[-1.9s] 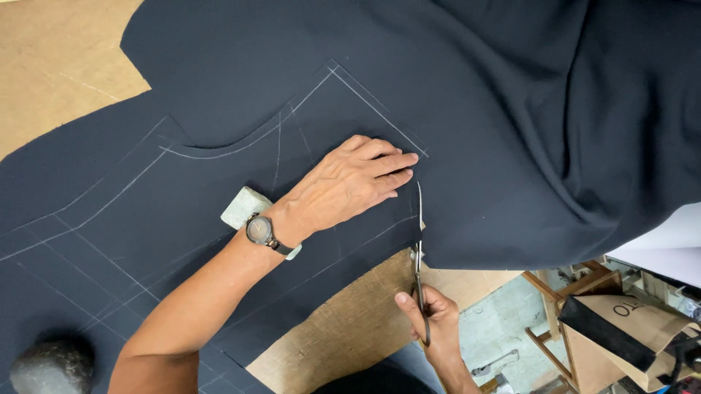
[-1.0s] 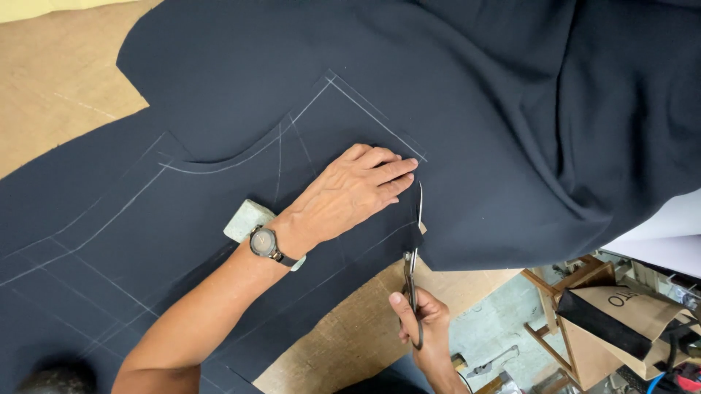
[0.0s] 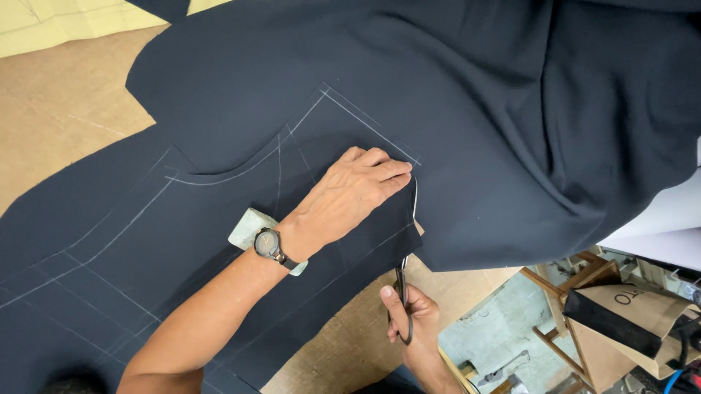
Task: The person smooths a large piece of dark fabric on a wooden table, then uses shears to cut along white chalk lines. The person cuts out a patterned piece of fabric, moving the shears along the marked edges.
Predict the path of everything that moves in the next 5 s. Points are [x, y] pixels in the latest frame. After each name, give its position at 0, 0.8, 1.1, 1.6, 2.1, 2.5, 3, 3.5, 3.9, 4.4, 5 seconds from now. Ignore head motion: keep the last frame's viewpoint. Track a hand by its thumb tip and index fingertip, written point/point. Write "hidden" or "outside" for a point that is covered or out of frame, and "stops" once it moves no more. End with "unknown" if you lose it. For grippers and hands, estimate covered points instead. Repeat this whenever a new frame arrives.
metal tailor's shears: [404, 263] [391, 250] [387, 249] [381, 242] [375, 239] [377, 236] [379, 234] [381, 233] [380, 234] [381, 234] [403, 241]
right hand: [384, 290]/[394, 318] [370, 280]/[368, 313] [364, 279]/[363, 314] [363, 269]/[354, 305] [363, 264]/[345, 295] [362, 261]/[347, 293] [366, 259]/[348, 290] [364, 257]/[351, 291] [361, 259]/[354, 293] [361, 259]/[352, 292] [398, 275]/[391, 305]

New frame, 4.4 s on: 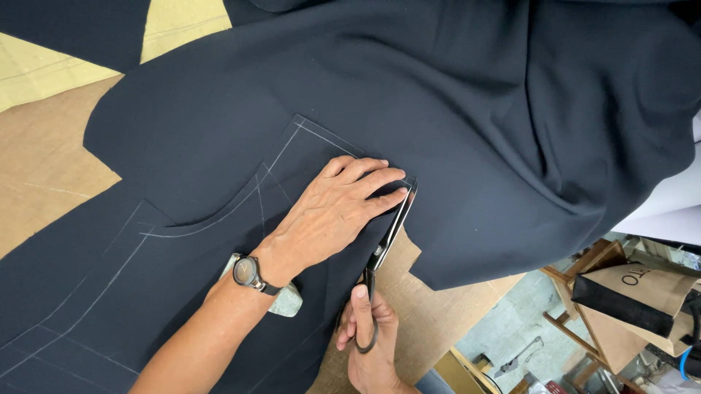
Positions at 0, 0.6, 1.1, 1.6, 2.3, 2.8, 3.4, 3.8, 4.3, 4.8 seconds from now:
metal tailor's shears: [377, 258] [400, 265] [447, 243] [463, 228] [466, 213] [469, 205] [468, 203] [467, 204] [457, 197] [451, 193]
left hand: [359, 199]/[402, 193] [380, 211]/[403, 195] [385, 223]/[410, 188] [389, 221]/[375, 187] [392, 209]/[402, 175] [379, 216]/[400, 175] [380, 214]/[399, 175] [380, 214]/[397, 175] [384, 211]/[398, 174] [384, 209]/[400, 174]
right hand: [359, 288]/[354, 324] [399, 303]/[395, 335] [472, 265]/[479, 293] [493, 239]/[515, 261] [502, 224]/[526, 240] [492, 241]/[529, 233] [492, 238]/[527, 232] [492, 241]/[528, 233] [480, 235]/[514, 230] [472, 230]/[507, 228]

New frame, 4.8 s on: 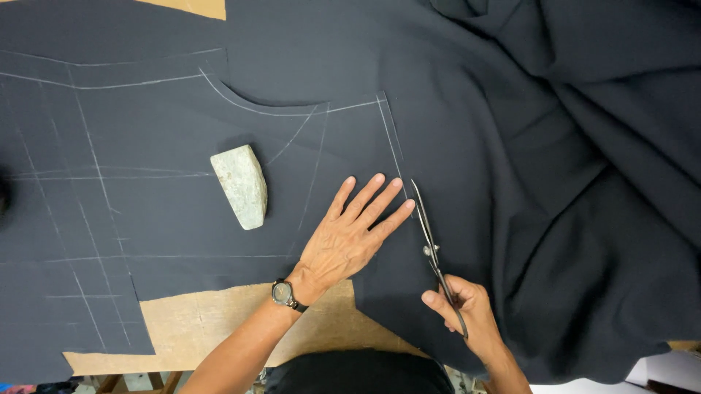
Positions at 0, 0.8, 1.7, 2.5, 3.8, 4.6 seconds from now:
metal tailor's shears: [432, 253] [430, 250] [430, 246] [428, 236] [422, 217] [418, 198]
left hand: [378, 219]/[413, 203] [378, 219]/[409, 200] [394, 219]/[396, 157] stops
right hand: [423, 292]/[449, 312] [419, 291]/[452, 310] [422, 285]/[445, 306] [419, 277]/[443, 297] [411, 255]/[437, 277] [407, 239]/[432, 261]

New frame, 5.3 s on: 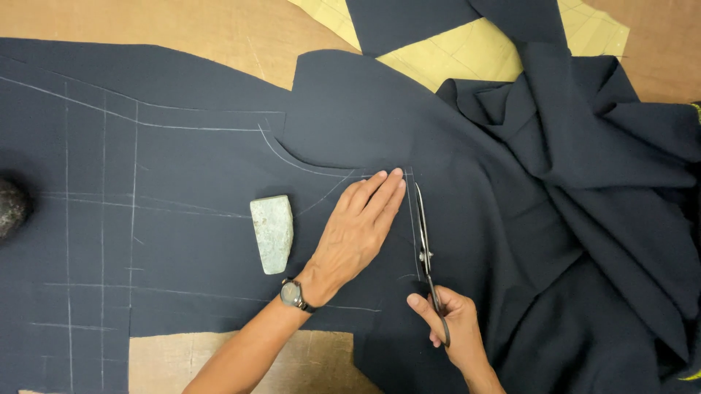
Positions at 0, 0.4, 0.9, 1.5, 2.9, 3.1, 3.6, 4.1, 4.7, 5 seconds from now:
metal tailor's shears: [425, 259] [427, 253] [426, 250] [427, 244] [441, 247] [462, 236] [497, 192] [503, 178] [500, 170] [501, 171]
left hand: [381, 203]/[403, 184] [396, 204]/[406, 180] [396, 203]/[406, 179] [394, 202]/[407, 178] [406, 215]/[408, 178] [409, 218]/[408, 180] stops
right hand: [410, 296]/[442, 319] [414, 290]/[439, 315] [410, 289]/[439, 311] [413, 281]/[439, 305] [440, 286]/[457, 306] [477, 272]/[498, 296] [533, 215]/[564, 219] [539, 216]/[592, 185] [541, 203]/[575, 172] [540, 203]/[579, 165]

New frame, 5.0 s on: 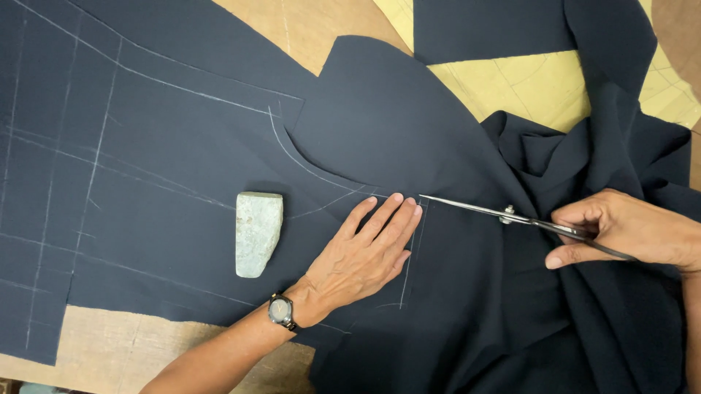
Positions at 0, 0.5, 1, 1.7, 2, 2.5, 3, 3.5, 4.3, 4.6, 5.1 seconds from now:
metal tailor's shears: [515, 218] [517, 219] [503, 216] [498, 218] [489, 215] [484, 215] [470, 212] [468, 213] [465, 213] [456, 212] [456, 213]
left hand: [410, 252]/[419, 210] [410, 251]/[420, 210] [408, 252]/[421, 211] [407, 252]/[422, 212] [406, 247]/[426, 219] [408, 247]/[427, 221] [404, 246]/[429, 222] [406, 253]/[422, 230] [331, 234]/[327, 193] [333, 236]/[331, 189] [332, 237]/[332, 191]
right hand: [545, 264]/[599, 239] [555, 273]/[605, 239] [536, 265]/[588, 237] [528, 267]/[583, 229] [517, 265]/[570, 238] [508, 265]/[560, 235] [495, 261]/[543, 237] [491, 262]/[542, 236] [489, 257]/[540, 236] [479, 258]/[531, 233] [478, 259]/[530, 234]

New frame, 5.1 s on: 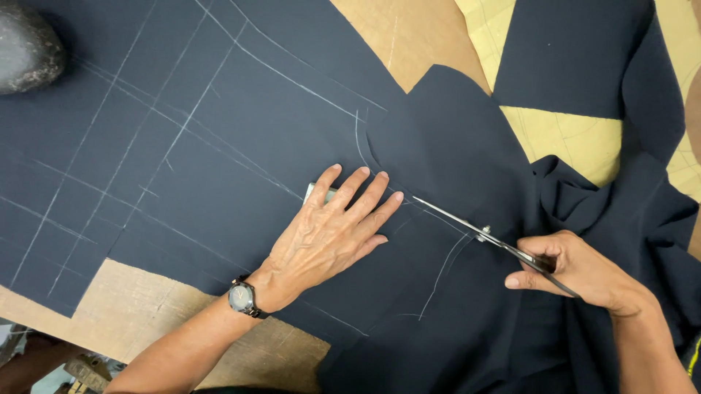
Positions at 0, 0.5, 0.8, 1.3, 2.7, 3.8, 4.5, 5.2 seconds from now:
metal tailor's shears: [489, 236] [488, 237] [488, 237] [486, 237] [467, 234] [467, 235] [468, 236] [459, 233]
left hand: [384, 237]/[398, 193] [383, 236]/[397, 193] [384, 235]/[399, 193] [384, 236]/[399, 193] [384, 236]/[394, 193] [382, 234]/[392, 193] [384, 239]/[381, 187] [370, 231]/[370, 171]
right hand: [502, 282]/[556, 267] [503, 281]/[555, 266] [503, 282]/[557, 267] [500, 284]/[554, 268] [473, 279]/[526, 269] [475, 275]/[527, 270] [469, 276]/[524, 269] [463, 273]/[511, 271]

